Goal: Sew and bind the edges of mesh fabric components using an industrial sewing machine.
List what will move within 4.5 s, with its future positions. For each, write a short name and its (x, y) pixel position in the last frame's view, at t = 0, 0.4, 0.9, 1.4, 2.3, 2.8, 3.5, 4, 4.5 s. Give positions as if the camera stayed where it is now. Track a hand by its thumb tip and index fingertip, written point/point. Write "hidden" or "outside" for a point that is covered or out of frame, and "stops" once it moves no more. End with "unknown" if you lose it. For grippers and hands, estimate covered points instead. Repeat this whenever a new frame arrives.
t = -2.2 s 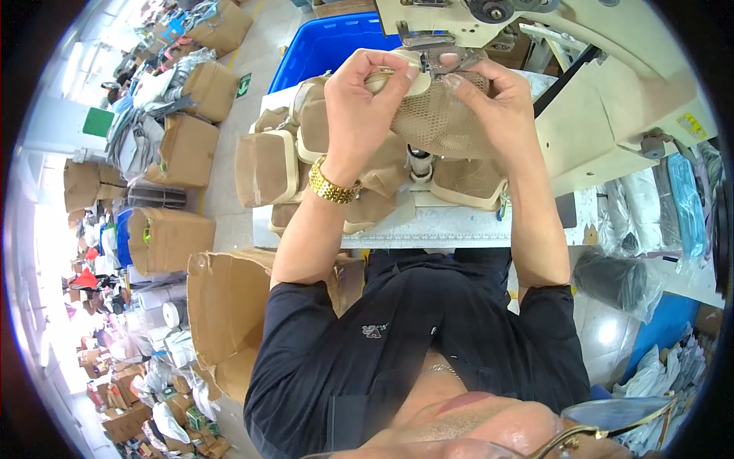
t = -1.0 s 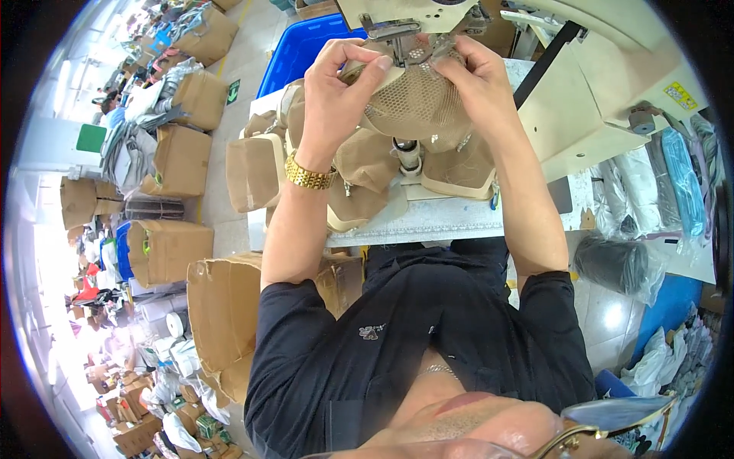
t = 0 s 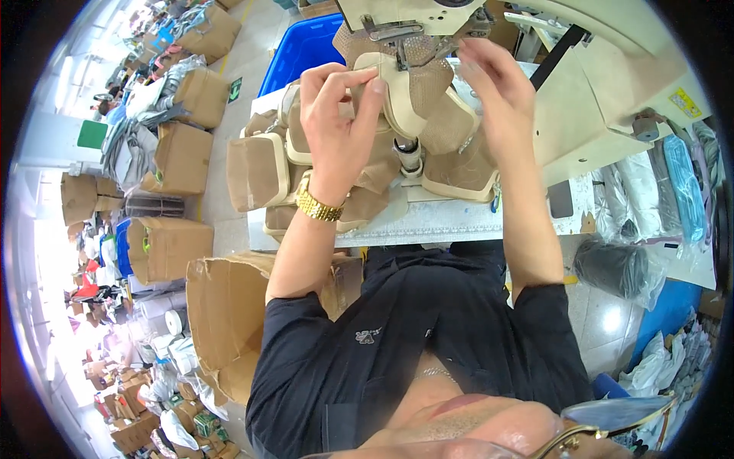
tan mesh pouch with cream trim: (415, 90) (416, 85) (424, 84) (423, 78) (435, 79) (440, 79) (451, 88) (446, 86) (445, 83)
left hand: (376, 88)/(368, 81) (378, 102)/(401, 87) (382, 97)/(397, 84) (392, 104)/(402, 92) (395, 102)/(400, 90) (395, 100)/(400, 85) (394, 92)/(394, 76) (403, 93)/(402, 78) (408, 93)/(408, 79)
right hand: (458, 69)/(455, 55) (443, 121)/(396, 123) (465, 122)/(434, 107) (479, 100)/(455, 86) (475, 110)/(456, 95) (485, 108)/(465, 97) (467, 137)/(454, 141) unknown

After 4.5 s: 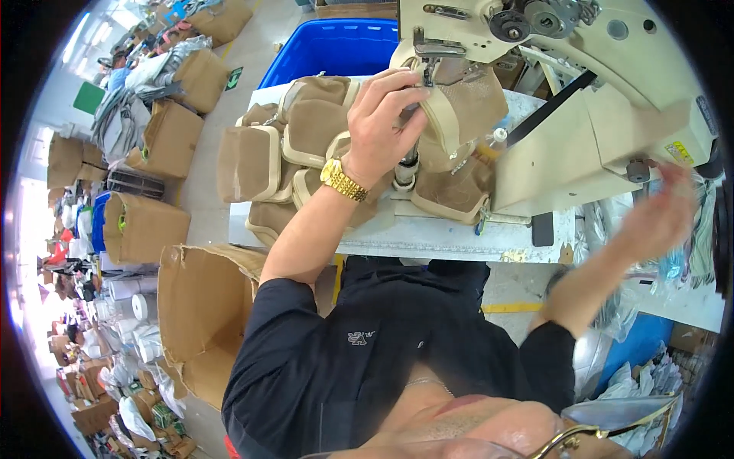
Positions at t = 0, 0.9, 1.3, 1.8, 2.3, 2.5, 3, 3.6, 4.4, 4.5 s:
tan mesh pouch with cream trim: (455, 103) (459, 104) (436, 78) (466, 112) (459, 183) (432, 182) (405, 212) (409, 253) stops
left hand: (418, 107)/(422, 93) (416, 129)/(417, 114) (435, 110)/(413, 88) (411, 121)/(417, 104) (439, 164)/(441, 161) (436, 174)/(437, 169) (394, 206)/(392, 202) (391, 257)/(390, 253) (385, 245)/(388, 246) (383, 239)/(381, 246)
right hand: (668, 168)/(669, 150) (522, 97)/(530, 72) (467, 147)/(473, 107) unknown

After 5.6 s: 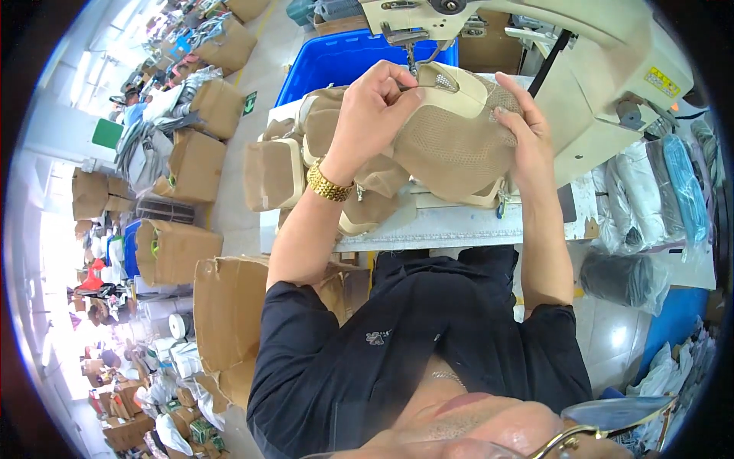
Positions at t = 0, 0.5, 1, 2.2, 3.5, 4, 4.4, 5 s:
tan mesh pouch with cream trim: (456, 132) (444, 118) (428, 106) (442, 103) stops
left hand: (416, 95)/(410, 87) (390, 75)/(387, 75) (397, 88)/(400, 80) (404, 114)/(407, 98) (404, 112)/(405, 97) (406, 115)/(407, 101) (406, 115)/(408, 99) (404, 106)/(407, 94)
right hand: (497, 112)/(495, 77) (505, 62)/(507, 48) (425, 66)/(433, 74) (462, 141)/(446, 135) (474, 151)/(455, 148) (475, 154)/(455, 152) stops

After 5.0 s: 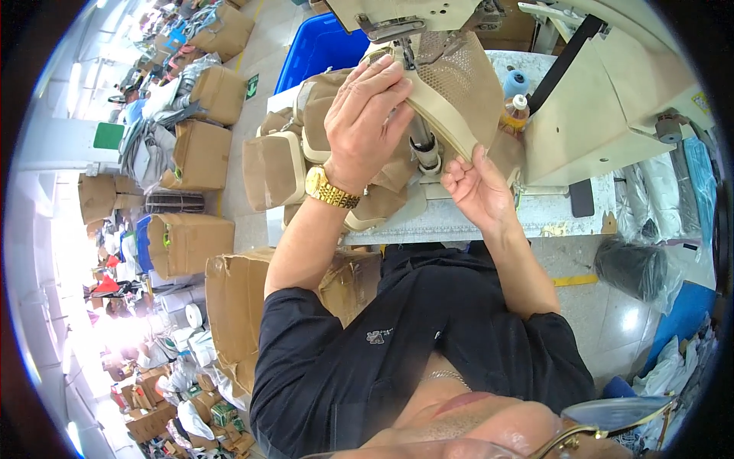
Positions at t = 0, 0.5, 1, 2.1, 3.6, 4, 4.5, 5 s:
tan mesh pouch with cream trim: (450, 94) (451, 93) (449, 99) (450, 137) (453, 115) (455, 104) (458, 90) (463, 85)
left hand: (406, 97)/(409, 85) (404, 95)/(409, 82) (401, 100)/(405, 78) (394, 100)/(404, 88) (402, 98)/(409, 81) (400, 95)/(410, 80) (392, 91)/(411, 80) (394, 97)/(409, 80)
right hand: (487, 148)/(467, 148) (482, 152)/(460, 150) (466, 170)/(450, 168) (489, 175)/(489, 176) (504, 133)/(505, 138) (508, 112)/(505, 114) (508, 88)/(505, 92) (504, 71)/(501, 75)

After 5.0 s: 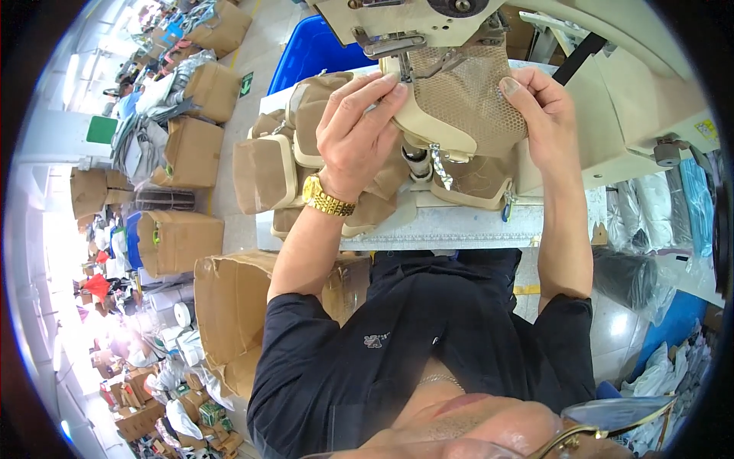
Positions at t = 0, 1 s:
tan mesh pouch with cream trim: (459, 96) (462, 124)
right hand: (502, 83)/(498, 87) (492, 108)/(481, 80)

